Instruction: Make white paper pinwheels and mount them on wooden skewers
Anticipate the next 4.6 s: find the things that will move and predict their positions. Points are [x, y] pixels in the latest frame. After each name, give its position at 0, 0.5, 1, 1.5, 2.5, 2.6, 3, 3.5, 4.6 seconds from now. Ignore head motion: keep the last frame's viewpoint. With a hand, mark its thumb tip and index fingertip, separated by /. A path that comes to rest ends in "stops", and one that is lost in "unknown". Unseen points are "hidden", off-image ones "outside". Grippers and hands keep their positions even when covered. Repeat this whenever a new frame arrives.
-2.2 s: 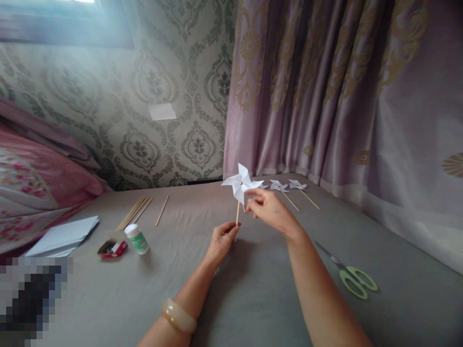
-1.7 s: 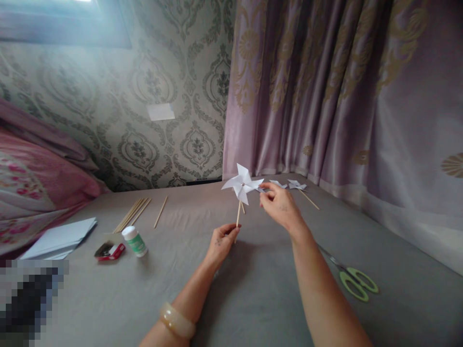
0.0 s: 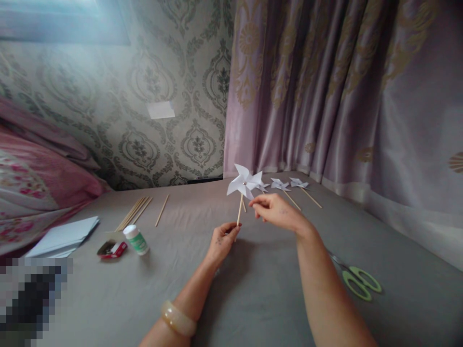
white paper pinwheel on a wooden skewer: [245, 183] [252, 187] [250, 185] [250, 185] [251, 185] [250, 185] [253, 186] [215, 182] [212, 191]
left hand: [242, 227]/[243, 226] [242, 228]/[243, 226] [241, 227]/[243, 226] [240, 227]/[242, 225] [241, 228]/[242, 226] [240, 228]/[242, 225] [241, 228]/[243, 226] [233, 220]/[232, 219] [220, 215]/[219, 220]
right hand: [255, 211]/[248, 208] [270, 198]/[271, 173] [268, 197]/[261, 184] [270, 197]/[268, 180] [273, 196]/[271, 176] [271, 212]/[265, 199] [273, 192]/[274, 167] [239, 226]/[239, 232] [227, 223]/[227, 221]

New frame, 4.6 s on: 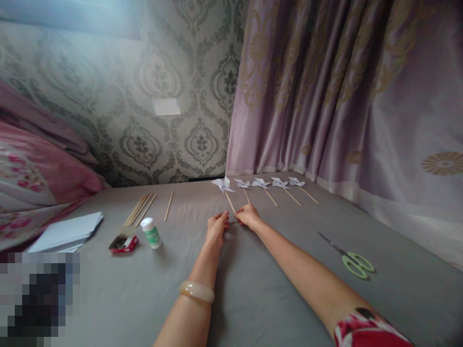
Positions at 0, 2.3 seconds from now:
left hand: [230, 209]/[229, 214] [340, 260]/[334, 259]
right hand: [235, 217]/[235, 216] [258, 218]/[260, 217]

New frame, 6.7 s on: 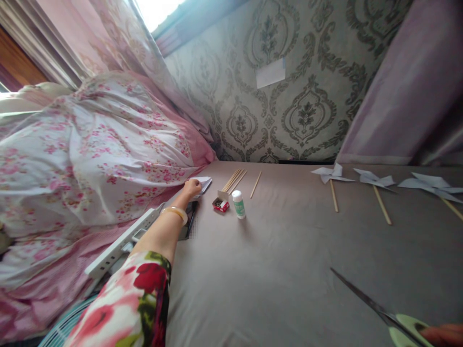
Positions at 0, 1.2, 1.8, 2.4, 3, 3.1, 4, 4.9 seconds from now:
green-handled scissors: hidden hidden outside outside outside outside [394, 258] [404, 255]
white square paper sheet: [203, 181] [193, 174] [312, 224] [396, 220] [418, 243] [408, 238] [334, 226] [333, 187]
left hand: [202, 186]/[201, 187] [179, 183]/[177, 189] [294, 231]/[282, 239] [367, 257]/[385, 233] [358, 256]/[341, 228] [360, 251]/[344, 236] [350, 250]/[328, 242] [351, 214]/[328, 218]

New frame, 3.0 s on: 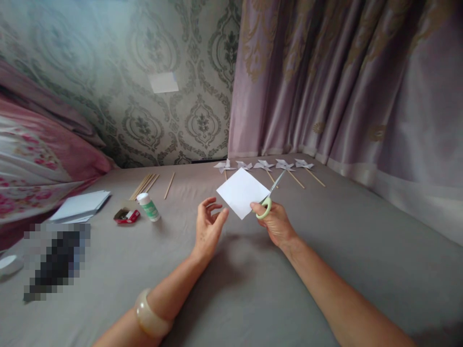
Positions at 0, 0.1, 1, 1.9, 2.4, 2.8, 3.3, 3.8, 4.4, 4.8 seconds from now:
green-handled scissors: [269, 198] [268, 198] [246, 207] [245, 202] [238, 213] stops
white square paper sheet: [243, 193] [242, 193] [218, 199] [212, 175] [218, 180] [221, 178] stops
left hand: [226, 211]/[219, 199] [227, 208]/[224, 204] [226, 210]/[218, 212] [221, 188]/[215, 196] [223, 192]/[220, 199] [227, 191]/[225, 197] stops
right hand: [249, 206]/[263, 212] [248, 207]/[262, 212] [237, 213]/[243, 218] [238, 203]/[241, 218] [230, 220]/[241, 229] stops

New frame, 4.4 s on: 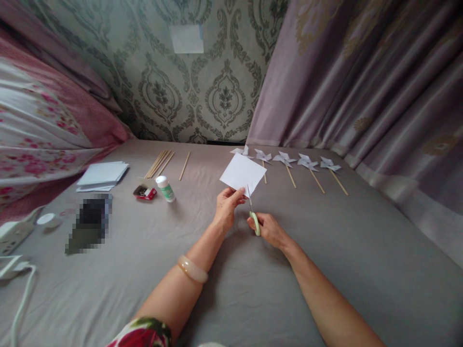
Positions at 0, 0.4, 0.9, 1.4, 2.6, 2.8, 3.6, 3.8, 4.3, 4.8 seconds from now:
green-handled scissors: [252, 213] [251, 212] [251, 212] [251, 211] [253, 211] [253, 211] [252, 210] [252, 210] [263, 210] [292, 200]
white square paper sheet: [243, 174] [243, 174] [242, 174] [241, 173] [247, 177] [247, 178] [246, 178] [247, 178] [240, 177] [261, 199]
left hand: [247, 189]/[244, 192] [246, 189]/[242, 193] [246, 189]/[241, 193] [246, 188]/[240, 193] [251, 192]/[245, 195] [250, 192]/[245, 195] [249, 191]/[245, 194] [248, 190]/[243, 194] [239, 188]/[238, 188] [251, 205]/[251, 202]
right hand: [246, 220]/[256, 229] [244, 219]/[254, 229] [243, 219]/[251, 228] [243, 218]/[250, 228] [244, 217]/[254, 227] [244, 218]/[255, 228] [244, 217]/[254, 227] [244, 217]/[254, 227] [252, 217]/[261, 223] [274, 207]/[283, 213]

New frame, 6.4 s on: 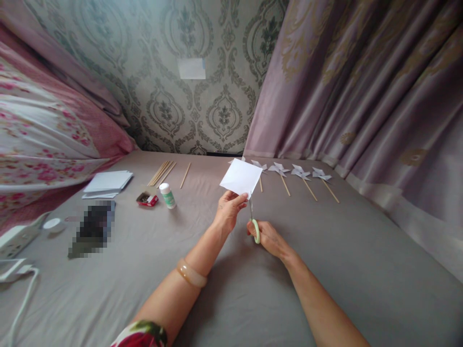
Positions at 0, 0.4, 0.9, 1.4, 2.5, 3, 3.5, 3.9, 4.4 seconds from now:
green-handled scissors: [253, 220] [254, 219] [255, 219] [255, 219] [256, 217] [258, 215] [258, 216] [256, 217] [287, 205]
white square paper sheet: [241, 178] [245, 180] [244, 180] [244, 180] [248, 179] [250, 181] [250, 181] [251, 180] [246, 186]
left hand: [250, 195]/[244, 191] [253, 197]/[247, 192] [254, 197]/[247, 191] [253, 197]/[247, 192] [256, 198]/[249, 193] [259, 201]/[252, 195] [258, 200]/[252, 196] [256, 199]/[250, 194] [244, 199]/[241, 197]
right hand: [246, 222]/[251, 237] [246, 222]/[253, 236] [246, 223]/[255, 236] [246, 222]/[256, 235] [246, 222]/[258, 234] [248, 220]/[259, 233] [248, 219]/[259, 232] [246, 224]/[256, 234] [272, 204]/[271, 212]

